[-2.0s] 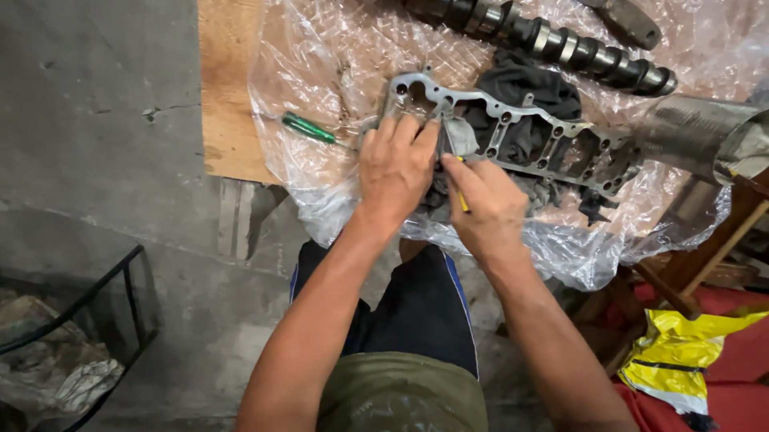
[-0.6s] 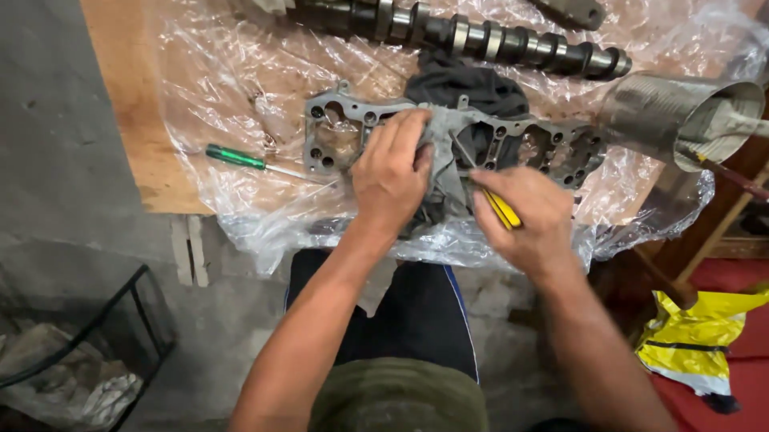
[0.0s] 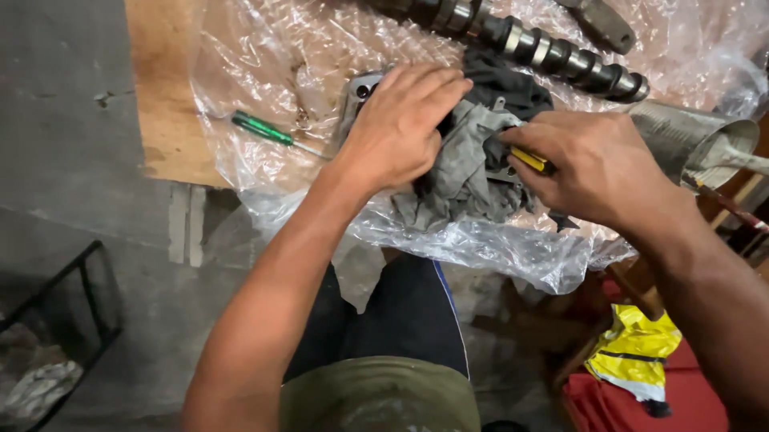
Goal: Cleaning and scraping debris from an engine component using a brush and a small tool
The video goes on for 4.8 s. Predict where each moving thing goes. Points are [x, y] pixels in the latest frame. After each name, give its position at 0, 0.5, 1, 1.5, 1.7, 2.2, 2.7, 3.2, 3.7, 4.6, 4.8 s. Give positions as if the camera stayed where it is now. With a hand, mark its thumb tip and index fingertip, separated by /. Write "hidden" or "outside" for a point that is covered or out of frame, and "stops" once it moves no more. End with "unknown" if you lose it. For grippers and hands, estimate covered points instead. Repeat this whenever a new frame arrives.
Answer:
yellow-handled screwdriver: [514, 151] [498, 155] [530, 152] [527, 155] [538, 177] [524, 159] [531, 146] [525, 126] [572, 232] [611, 226] [531, 142]
light grey rag: [463, 168] [453, 182] [458, 176] [463, 175] [466, 173] [461, 176] [464, 174] [468, 174] [493, 154] [526, 165] [488, 152]
left hand: [432, 126]/[467, 81] [454, 108]/[457, 107] [466, 103]/[455, 115] [461, 110]/[456, 114] [456, 112]/[477, 91] [454, 132]/[491, 82] [446, 129]/[488, 80] [444, 127]/[487, 78] [494, 171]/[486, 123] [499, 150]/[493, 134] [456, 137]/[453, 91]
right hand: [510, 158]/[499, 134] [497, 150]/[508, 166] [535, 151]/[530, 142] [530, 161]/[527, 145] [540, 185]/[537, 168] [527, 163]/[524, 148] [527, 144]/[526, 131] [508, 138]/[500, 129] [561, 237]/[568, 216] [597, 245]/[609, 222] [486, 158]/[505, 150]

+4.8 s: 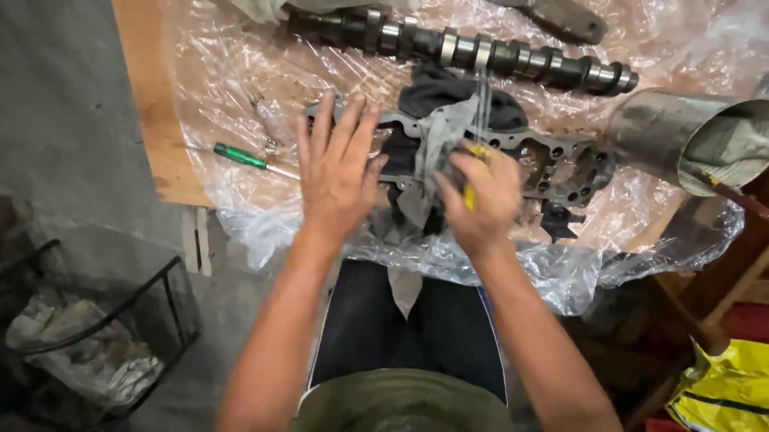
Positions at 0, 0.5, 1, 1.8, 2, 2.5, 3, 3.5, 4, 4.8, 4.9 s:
yellow-handled screwdriver: [478, 149] [458, 117] [430, 111] [511, 206] [461, 182] [466, 130] [436, 135] [542, 285] [546, 164] [535, 188] [553, 179]
light grey rag: [435, 162] [407, 187] [400, 192] [437, 162] [414, 171] [411, 177] [410, 185] [453, 220] [496, 173] [499, 172] [490, 175]
left hand: [388, 150]/[374, 106] [390, 188]/[375, 105] [387, 187]/[371, 107] [425, 199]/[421, 162] [385, 167]/[372, 133] [370, 185]/[309, 101] [363, 184]/[322, 102] [471, 265]/[476, 250] [499, 183]/[478, 146] [494, 205]/[478, 163] [461, 164]/[464, 141]
right hand: [434, 168]/[451, 158] [429, 131]/[435, 126] [409, 126]/[410, 124] [502, 201]/[502, 196] [443, 184]/[441, 156] [447, 132]/[439, 135] [415, 139]/[425, 124] [504, 261]/[523, 259] [517, 163]/[538, 134] [518, 177]/[517, 164] [533, 176]/[535, 161]

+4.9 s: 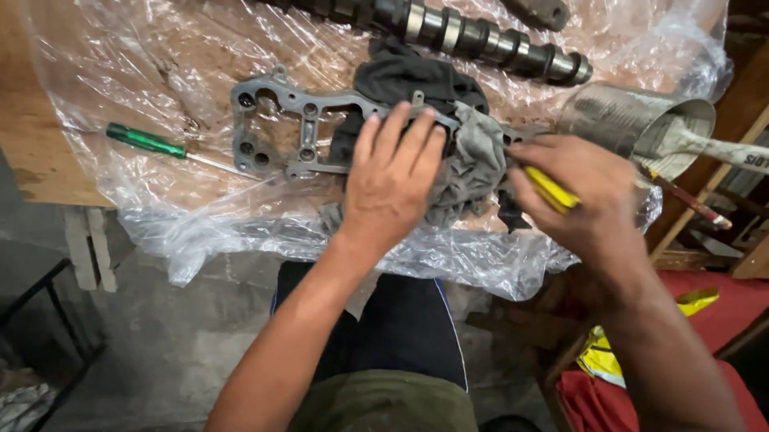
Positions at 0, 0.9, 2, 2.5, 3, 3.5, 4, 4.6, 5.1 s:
yellow-handled screwdriver: [532, 174] [528, 125] [507, 185] [534, 134] [475, 165] [498, 229] [575, 245] [490, 205] [497, 191]
light grey rag: [466, 168] [459, 172] [460, 192] [465, 181] [446, 193] [425, 215] [449, 199] [450, 182] [442, 199]
left hand: [433, 155]/[437, 129] [437, 115]/[439, 96] [451, 149]/[451, 107] [452, 150]/[450, 104] [436, 244]/[439, 219] [459, 252]/[436, 183] [458, 213]/[447, 183] [453, 192]/[457, 180] [421, 187]/[456, 115]
right hand: [511, 170]/[514, 154] [503, 130]/[493, 127] [500, 164]/[480, 177] [510, 134]/[504, 129] [469, 167]/[468, 147] [467, 221]/[469, 210] [600, 227]/[573, 210] [466, 186]/[470, 178] [469, 161]/[469, 159]

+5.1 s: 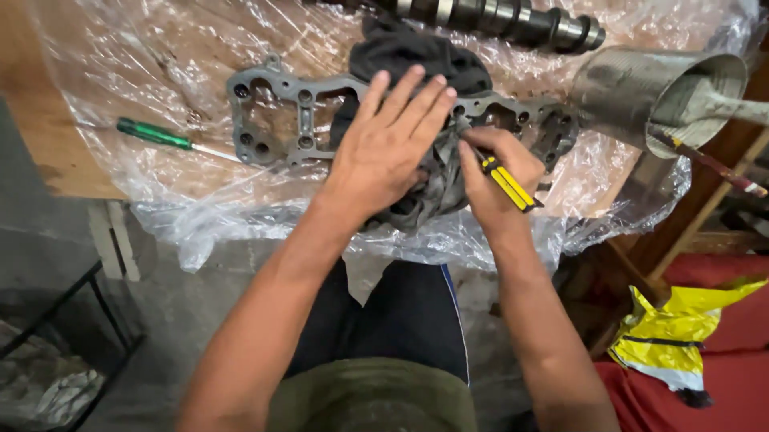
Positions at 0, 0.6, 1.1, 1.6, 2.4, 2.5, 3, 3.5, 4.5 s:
yellow-handled screwdriver: [495, 168] [496, 157] [527, 164] [508, 151] [487, 170] [487, 159] [509, 147] [512, 166] [509, 205]
left hand: [421, 170]/[451, 92] [410, 134]/[448, 95] [416, 154]/[447, 96] [412, 146]/[446, 96] [425, 133]/[448, 97] [428, 136]/[449, 99] [413, 151]/[449, 98] [410, 145]/[448, 99] [438, 169]/[439, 154]
right hand: [464, 139]/[465, 137] [459, 131]/[461, 134] [483, 145]/[487, 153] [466, 131]/[470, 127] [453, 146]/[457, 145] [454, 132]/[457, 129] [463, 139]/[471, 140] [462, 155]/[471, 151] [476, 178]/[476, 172]

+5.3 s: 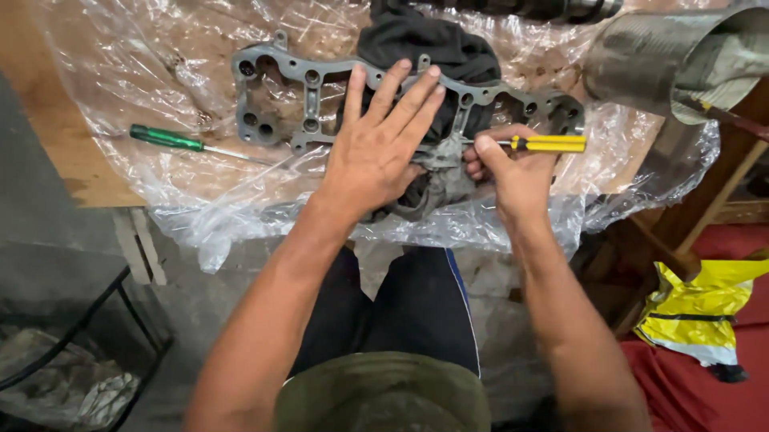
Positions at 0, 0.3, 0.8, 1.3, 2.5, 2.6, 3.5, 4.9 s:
yellow-handled screwdriver: [521, 143] [521, 158] [496, 121] [451, 190] [470, 211] [461, 204] [457, 212] [532, 252]
light grey rag: [440, 180] [436, 182] [438, 187] [408, 195] [449, 169] [435, 170] [429, 178] [417, 201]
left hand: [416, 167]/[440, 87] [402, 144]/[447, 89] [409, 122]/[445, 87] [426, 155]/[429, 69] [427, 144]/[449, 119] [396, 147]/[451, 84] [408, 150]/[440, 90] [372, 215]/[369, 211]
right hand: [478, 136]/[488, 140] [484, 140]/[491, 146] [465, 144]/[465, 146] [459, 157]/[471, 177] [462, 197]/[461, 176] [455, 199]/[456, 175] [443, 200]/[442, 185] [524, 252]/[515, 242]

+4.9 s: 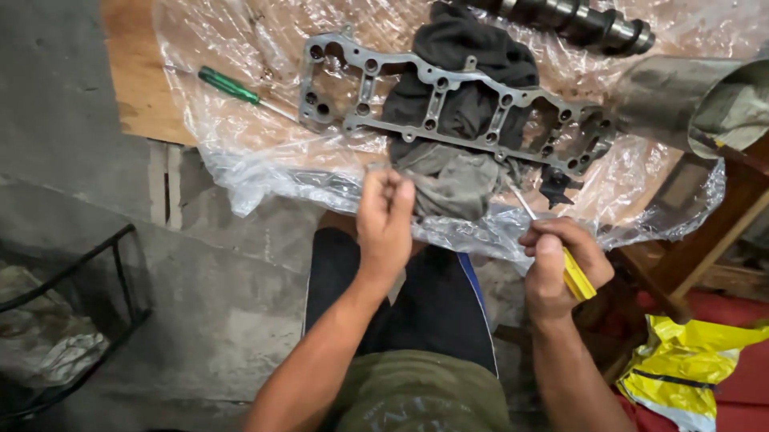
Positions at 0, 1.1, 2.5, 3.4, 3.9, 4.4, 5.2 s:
yellow-handled screwdriver: [549, 240] [481, 238] [472, 165] [471, 85] [496, 123] [434, 81] [441, 181]
light grey rag: [447, 180] [423, 159] [432, 162] [432, 162] [428, 166] [413, 161] [413, 167]
left hand: [404, 185]/[400, 183] [440, 204]/[449, 194] [418, 162]/[412, 134] [409, 144]/[431, 65] [414, 137]/[431, 63] stops
right hand: [543, 238]/[534, 231] [465, 223]/[455, 221] [476, 163]/[467, 150] [455, 109]/[448, 102] [498, 101]/[487, 116] [414, 107]/[423, 87] [432, 180]/[431, 164]

